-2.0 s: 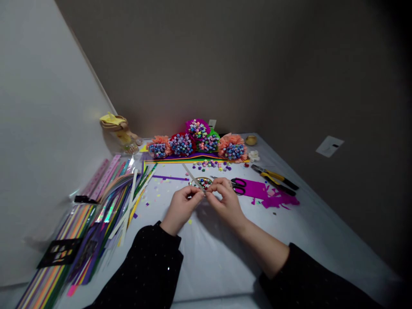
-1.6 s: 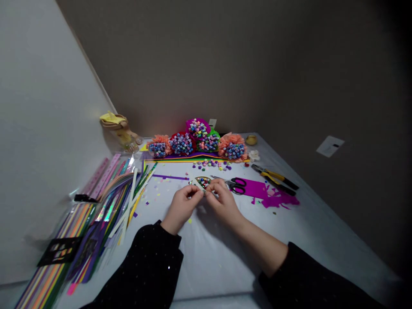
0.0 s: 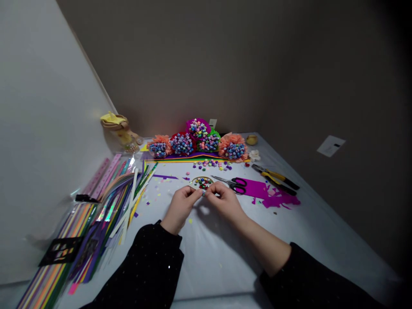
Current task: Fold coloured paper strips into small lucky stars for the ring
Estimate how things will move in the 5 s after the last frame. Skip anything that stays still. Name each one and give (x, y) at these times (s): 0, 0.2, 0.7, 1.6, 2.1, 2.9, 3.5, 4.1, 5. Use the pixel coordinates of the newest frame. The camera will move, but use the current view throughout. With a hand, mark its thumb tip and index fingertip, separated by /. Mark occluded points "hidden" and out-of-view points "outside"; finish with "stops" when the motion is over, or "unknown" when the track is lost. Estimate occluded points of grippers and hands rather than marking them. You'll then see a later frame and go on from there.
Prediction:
left hand: (203, 190)/(199, 198) (205, 193)/(203, 195) (205, 196)/(204, 197) (200, 192)/(201, 196) (201, 194)/(206, 193) (202, 195)/(203, 198) (205, 193)/(205, 196) (203, 192)/(200, 198) (202, 194)/(202, 198)

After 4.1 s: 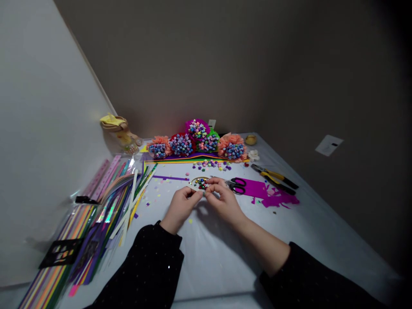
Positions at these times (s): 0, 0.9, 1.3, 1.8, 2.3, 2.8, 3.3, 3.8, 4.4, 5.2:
left hand: (203, 192)/(200, 198) (202, 194)/(202, 198) (202, 191)/(199, 198) (204, 195)/(203, 198) (202, 194)/(202, 200) (198, 191)/(198, 197) (202, 194)/(208, 189) (201, 192)/(204, 191) (201, 191)/(201, 195) (201, 190)/(200, 196)
right hand: (207, 193)/(207, 197) (205, 197)/(203, 195) (206, 192)/(207, 197) (206, 193)/(208, 198) (206, 192)/(207, 198) (202, 194)/(206, 197) (203, 193)/(208, 198) (205, 192)/(208, 196) (207, 191)/(210, 188) (205, 195)/(204, 190)

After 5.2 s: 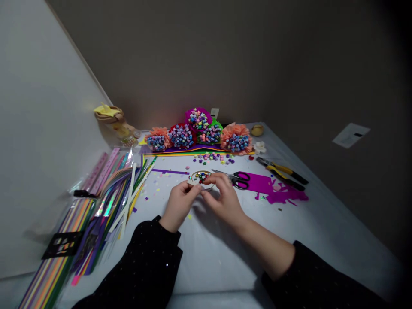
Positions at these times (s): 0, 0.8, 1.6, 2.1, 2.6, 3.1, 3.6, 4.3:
right hand: (204, 191)/(204, 186) (205, 190)/(202, 186) (207, 191)/(210, 194) (203, 188)/(204, 191) (206, 189)/(207, 193) (208, 185)/(209, 186) (207, 189)/(207, 192) (208, 187)/(208, 191)

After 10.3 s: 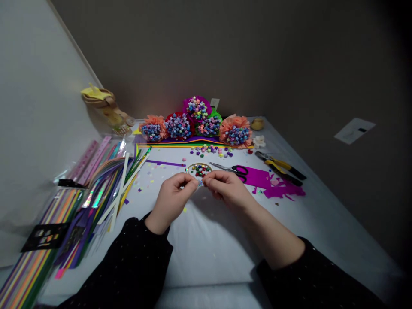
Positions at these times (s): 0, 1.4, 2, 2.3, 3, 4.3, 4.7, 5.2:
right hand: (205, 181)/(204, 184) (204, 184)/(204, 184) (205, 185)/(207, 186) (208, 185)/(208, 188) (210, 188)/(207, 189) (207, 185)/(207, 187) (209, 183)/(203, 180) (201, 184)/(203, 185)

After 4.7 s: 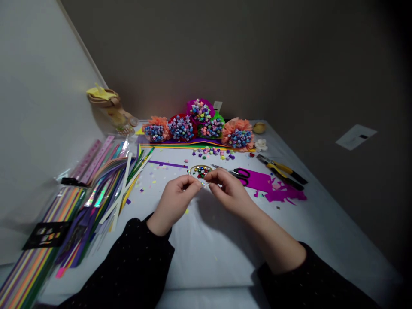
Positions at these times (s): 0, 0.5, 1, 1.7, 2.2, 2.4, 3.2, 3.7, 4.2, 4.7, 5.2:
right hand: (211, 185)/(205, 182) (204, 186)/(205, 187) (204, 185)/(207, 188) (206, 186)/(208, 191) (206, 186)/(209, 191) (204, 187)/(211, 193) (205, 186)/(208, 193) (206, 185)/(209, 193) (204, 186)/(209, 192) stops

